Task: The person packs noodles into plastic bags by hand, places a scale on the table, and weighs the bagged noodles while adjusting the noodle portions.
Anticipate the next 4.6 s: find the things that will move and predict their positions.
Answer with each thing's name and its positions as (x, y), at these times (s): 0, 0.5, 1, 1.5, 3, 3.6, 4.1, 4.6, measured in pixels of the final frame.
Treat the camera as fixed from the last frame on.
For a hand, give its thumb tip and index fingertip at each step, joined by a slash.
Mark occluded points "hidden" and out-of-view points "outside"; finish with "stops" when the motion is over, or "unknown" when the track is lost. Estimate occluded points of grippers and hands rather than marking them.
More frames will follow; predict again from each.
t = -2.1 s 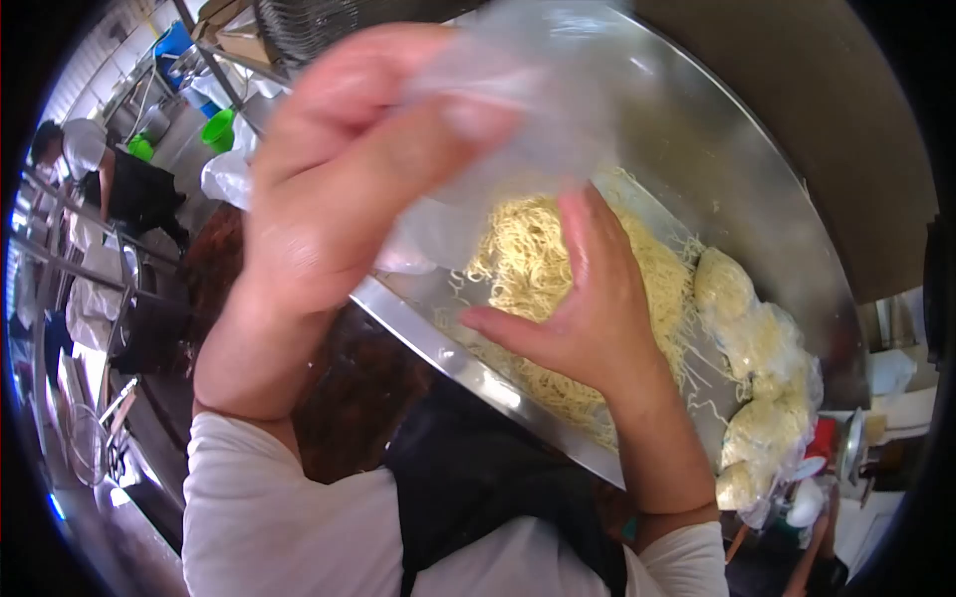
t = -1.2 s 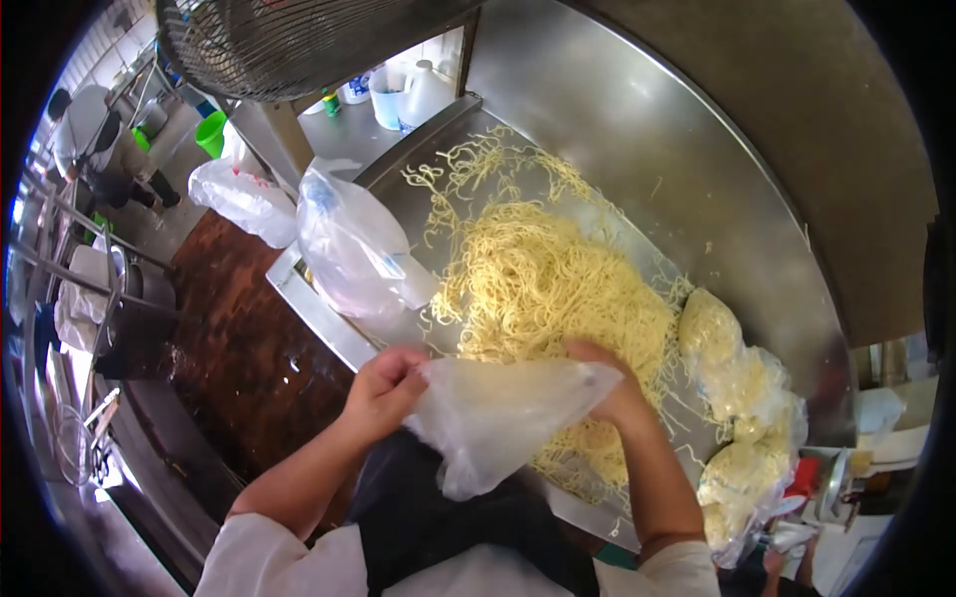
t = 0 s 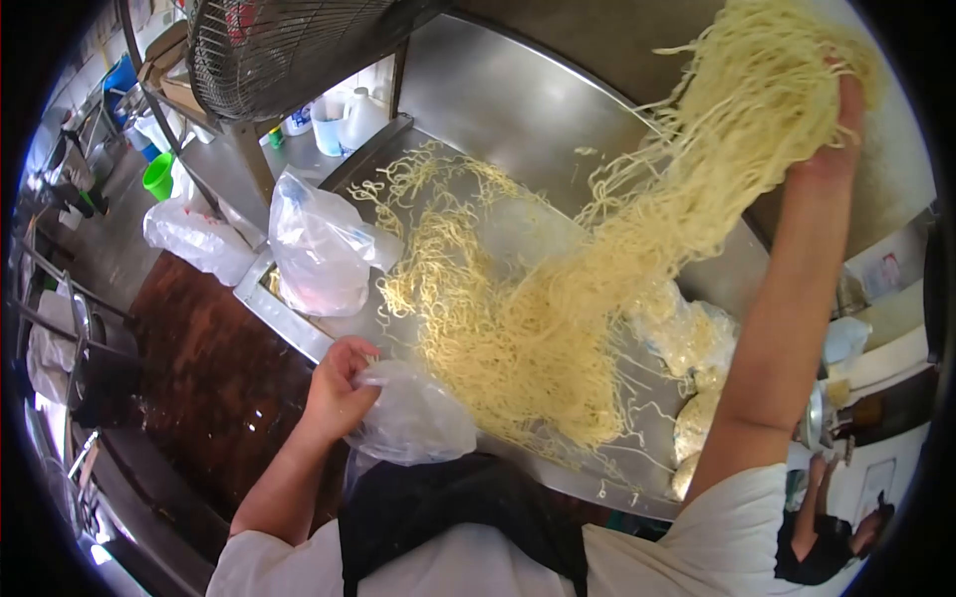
clear plastic bag: (411, 413) (410, 381) (561, 214) (575, 286) (482, 329) (459, 337) (482, 335) (466, 346)
bunch of yellow noodles: (724, 134) (550, 335) (570, 364) (581, 290) (512, 333) (526, 334) (493, 316) (453, 334)
left hand: (375, 382)/(374, 363) (377, 312)/(389, 317) (491, 163)/(511, 169) (557, 371)/(572, 358) (469, 257)/(479, 252) (516, 371)/(521, 331) (470, 330)/(459, 290) (428, 354)/(412, 317)
right hand: (828, 66)/(798, 39) (524, 388)/(551, 342) (546, 383)/(549, 344) (583, 271)/(560, 261) (496, 351)/(506, 310) (496, 351)/(506, 313) (517, 375)/(536, 337) (536, 370)/(541, 354)

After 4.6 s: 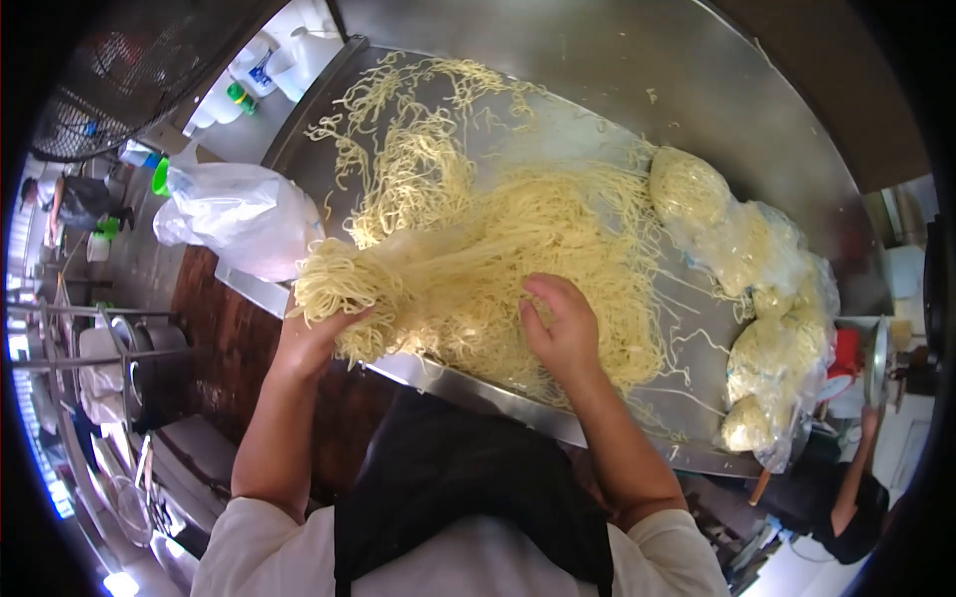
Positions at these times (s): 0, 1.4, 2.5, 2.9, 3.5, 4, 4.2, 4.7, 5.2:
clear plastic bag: (418, 291) (408, 316) (448, 253) (407, 271) (404, 303) (405, 321) (406, 295) (392, 292) (370, 288)
bunch of yellow noodles: (366, 291) (203, 97) (380, 255) (412, 281) (460, 289) (424, 305) (411, 300) (400, 303) (376, 293)
right hand: (525, 308)/(530, 286) (622, 327)/(630, 291) (399, 291)/(395, 266) (462, 285)/(480, 233) (457, 284)/(447, 263) (444, 317)/(453, 262) (444, 321)/(458, 278) (537, 285)/(532, 270) (528, 300)/(533, 266)

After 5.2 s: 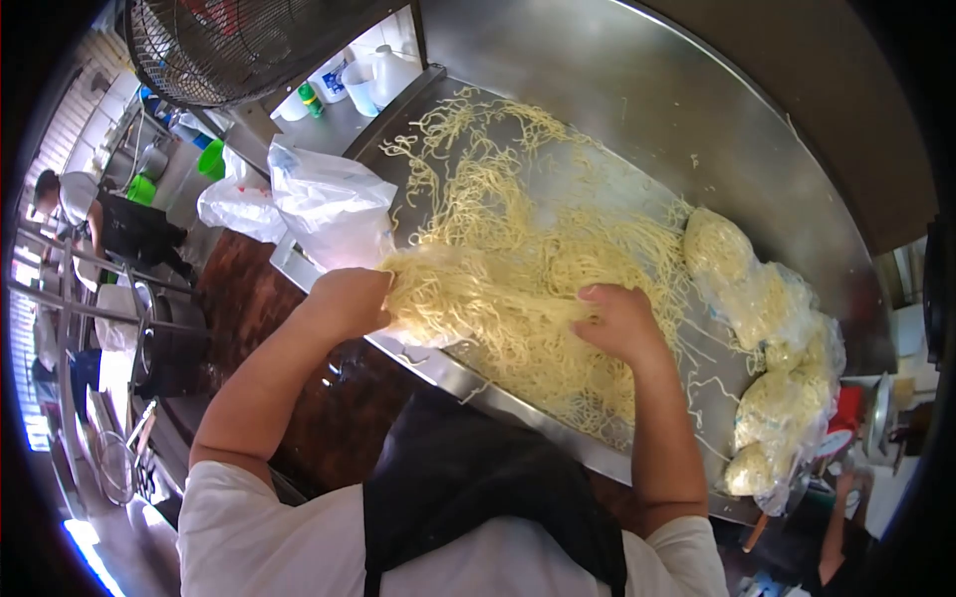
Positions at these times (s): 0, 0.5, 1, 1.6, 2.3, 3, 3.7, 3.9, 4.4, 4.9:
clear plastic bag: (438, 298) (443, 313) (446, 295) (421, 300) (449, 305) (431, 298) (443, 308) (442, 311) (436, 306) (464, 309)
bunch of yellow noodles: (444, 303) (454, 297) (446, 310) (419, 303) (442, 304) (420, 306) (440, 303) (436, 305) (432, 302) (460, 316)
left hand: (379, 313)/(386, 287) (448, 301)/(465, 276) (420, 322)/(408, 314) (372, 322)/(377, 281) (413, 266)/(434, 257) (418, 254)/(438, 243) (417, 261)/(439, 250) (415, 261)/(437, 250) (405, 266)/(426, 258) (410, 291)/(435, 267)
right hand: (576, 328)/(583, 300) (484, 318)/(494, 309) (600, 315)/(594, 308) (514, 315)/(535, 267) (483, 328)/(508, 313) (452, 318)/(445, 314) (460, 293)/(462, 276) (454, 297)/(463, 283) (461, 290)/(473, 282) (496, 278)/(506, 283)

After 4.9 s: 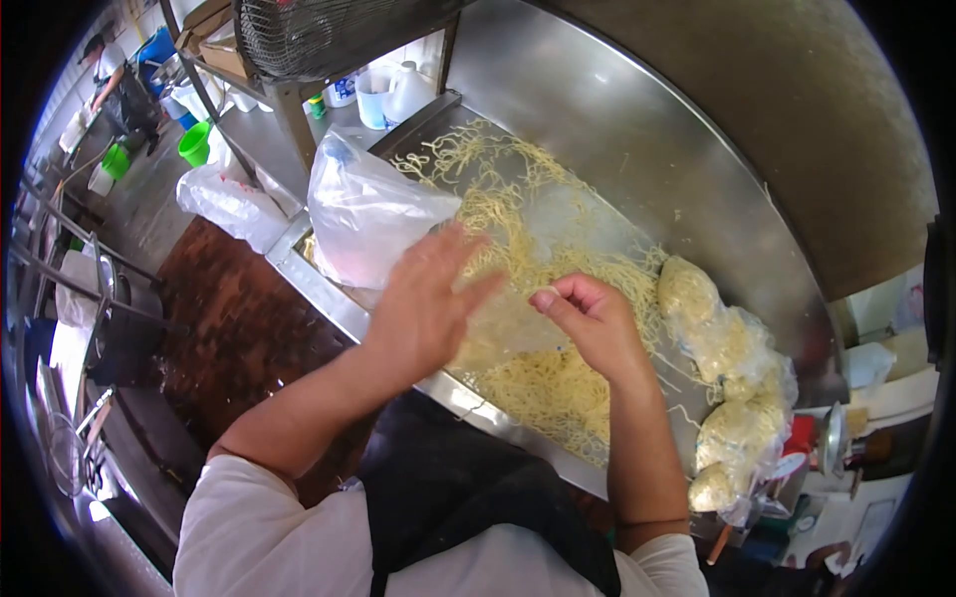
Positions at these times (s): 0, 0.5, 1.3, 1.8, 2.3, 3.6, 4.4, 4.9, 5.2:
clear plastic bag: (505, 325) (488, 324) (473, 316) (460, 286) (487, 337) (453, 314) (471, 321) (470, 319) (459, 327)
bunch of yellow noodles: (500, 331) (493, 329) (479, 327) (479, 329) (480, 333) (453, 317) (468, 321) (469, 322) (458, 326)
small strip of noodle dough: hidden hidden hidden (512, 315) (562, 196) hidden hidden hidden hidden
left hand: (465, 303)/(496, 283) (467, 334)/(490, 285) (466, 341)/(483, 308) (511, 332)/(495, 324) (563, 111)/(589, 153) (272, 214)/(272, 204) (426, 295)/(427, 261) (411, 361)/(392, 360) (428, 359)/(415, 358)
right hand: (540, 300)/(543, 306) (536, 334)/(536, 333) (502, 335)/(498, 326) (519, 320)/(517, 306) (514, 327)/(512, 297) (479, 339)/(479, 329) (644, 297)/(653, 277) (506, 348)/(524, 307) (502, 336)/(497, 323)

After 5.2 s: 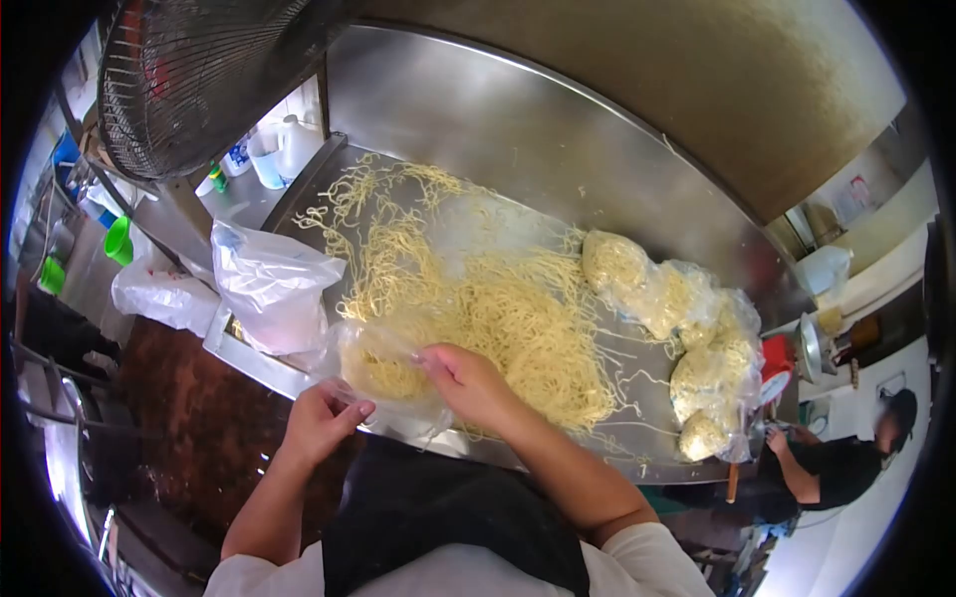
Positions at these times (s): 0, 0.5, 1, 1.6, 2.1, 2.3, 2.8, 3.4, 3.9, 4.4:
bunch of yellow noodles: (384, 369) (381, 355) (386, 352) (378, 355) (375, 359) (383, 357) (393, 347) (389, 346) (391, 344) (399, 344)
left hand: (366, 407)/(356, 408) (333, 380)/(342, 390) (324, 372)/(338, 383) (312, 366)/(330, 381) (307, 368)/(324, 379) (314, 367)/(332, 379) (330, 365)/(342, 381) (328, 367)/(349, 388) (333, 369)/(352, 377) (337, 375)/(333, 360)
right hand: (426, 367)/(419, 355) (479, 438)/(483, 438) (509, 445)/(510, 439) (643, 408)/(661, 419) (583, 328)/(581, 324) (608, 336)/(609, 335) (560, 345)/(560, 337) (417, 456)/(408, 448) (372, 444)/(358, 431) (619, 451)/(626, 460)

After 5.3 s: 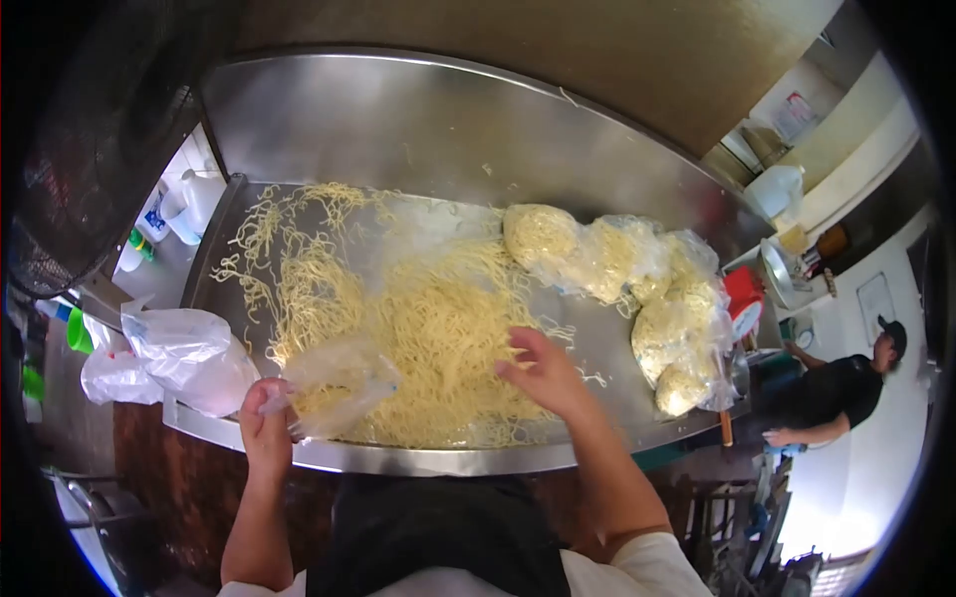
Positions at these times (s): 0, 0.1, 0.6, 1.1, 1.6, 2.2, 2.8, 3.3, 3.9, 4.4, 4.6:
clear plastic bag: (336, 381) (356, 392) (373, 424) (422, 403) (636, 319) (634, 332) stops
clear plastic bag: hidden hidden hidden hidden hidden hidden (133, 344) (153, 355) (187, 364) (354, 396) (379, 403)
bunch of yellow noodles: (336, 381) (356, 389) (373, 420) (409, 405) (631, 321) (628, 332) stops
left hand: (284, 397)/(288, 391) (298, 396)/(307, 403) (305, 435)/(309, 424) (296, 447)/(290, 411) (311, 466)/(302, 442) (151, 409)/(136, 382) (173, 417)/(128, 366) (218, 393)/(173, 355) (190, 474)/(153, 413) (301, 421)/(312, 363) (273, 412)/(332, 389)
right hand: (497, 368)/(513, 334) (433, 400)/(447, 338) (444, 417)/(432, 406) (531, 376)/(529, 376) (676, 297)/(671, 293) (361, 358)/(362, 319) (152, 346)/(156, 334) (179, 372)/(180, 344) (272, 321)/(262, 300) (425, 398)/(397, 403) (462, 387)/(436, 388)

